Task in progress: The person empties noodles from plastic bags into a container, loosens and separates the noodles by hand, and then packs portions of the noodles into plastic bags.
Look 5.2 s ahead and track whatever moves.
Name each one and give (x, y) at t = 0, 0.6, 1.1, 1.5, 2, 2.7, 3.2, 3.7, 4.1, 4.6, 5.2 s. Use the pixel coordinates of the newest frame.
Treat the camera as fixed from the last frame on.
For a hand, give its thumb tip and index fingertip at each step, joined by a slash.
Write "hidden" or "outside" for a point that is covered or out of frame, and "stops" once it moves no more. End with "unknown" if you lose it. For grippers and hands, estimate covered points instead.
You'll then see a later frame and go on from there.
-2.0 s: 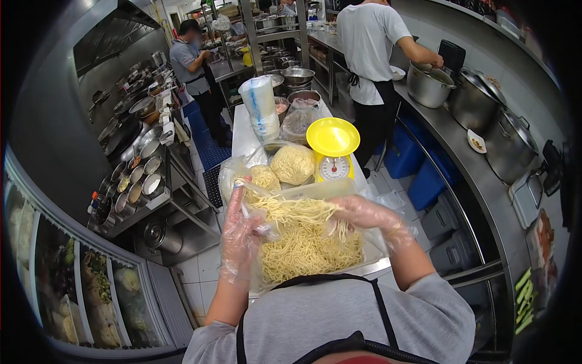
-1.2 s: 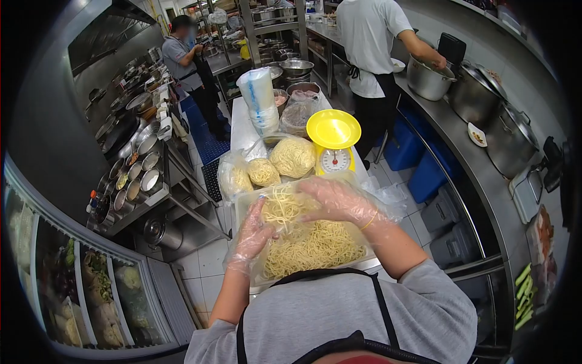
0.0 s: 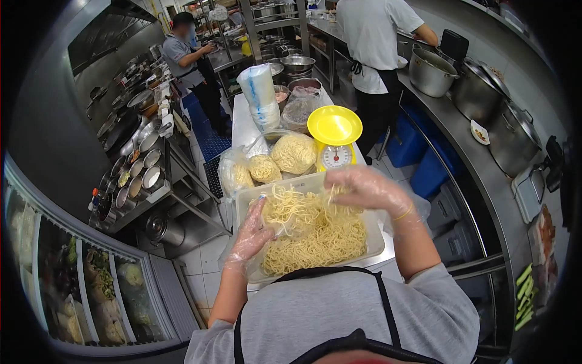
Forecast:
clear plastic bag of noodles: (288, 212) (289, 217) (298, 211) (315, 216) (303, 214) (305, 207) (302, 204) (314, 216) (304, 206) (323, 203) (326, 201)
left hand: (270, 233)/(263, 199) (285, 236)/(276, 202) (289, 229)/(276, 196) (312, 222)/(308, 192) (286, 223)/(278, 196) (289, 217)/(285, 185) (289, 209)/(281, 181) (295, 220)/(297, 208) (296, 211)/(288, 181) (313, 193)/(314, 165) (307, 193)/(321, 178)
right hand: (336, 199)/(332, 186) (291, 231)/(291, 223) (318, 208)/(302, 178) (323, 186)/(310, 156) (334, 194)/(324, 176) (301, 186)/(296, 171) (317, 210)/(306, 188) (308, 134)/(310, 128) (311, 224)/(304, 191) (324, 179)/(318, 156) (342, 181)/(338, 157)

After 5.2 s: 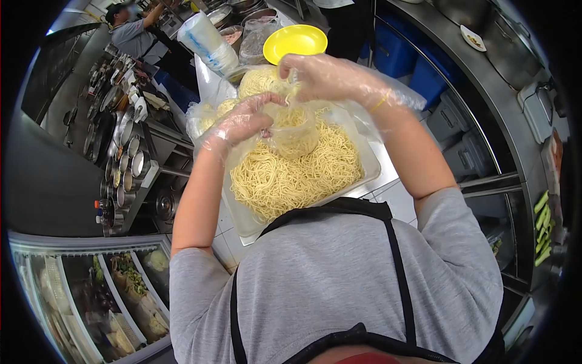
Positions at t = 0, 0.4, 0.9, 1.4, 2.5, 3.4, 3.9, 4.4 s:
clear plastic bag of noodles: (293, 129) (286, 131) (281, 34) (286, 34) (287, 38) (281, 37) stops
handful of yellow noodles: hidden hidden hidden hidden hidden (249, 0) outside outside
left hand: (267, 126)/(281, 105) (257, 128)/(264, 101) outside (250, 11)/(246, 14) (266, 18)/(259, 9) (317, 180)/(318, 156) unknown
right hand: (301, 101)/(287, 75) (258, 76)/(252, 50) (317, 159)/(315, 145) (316, 159)/(314, 145) (305, 140)/(304, 132) outside unknown

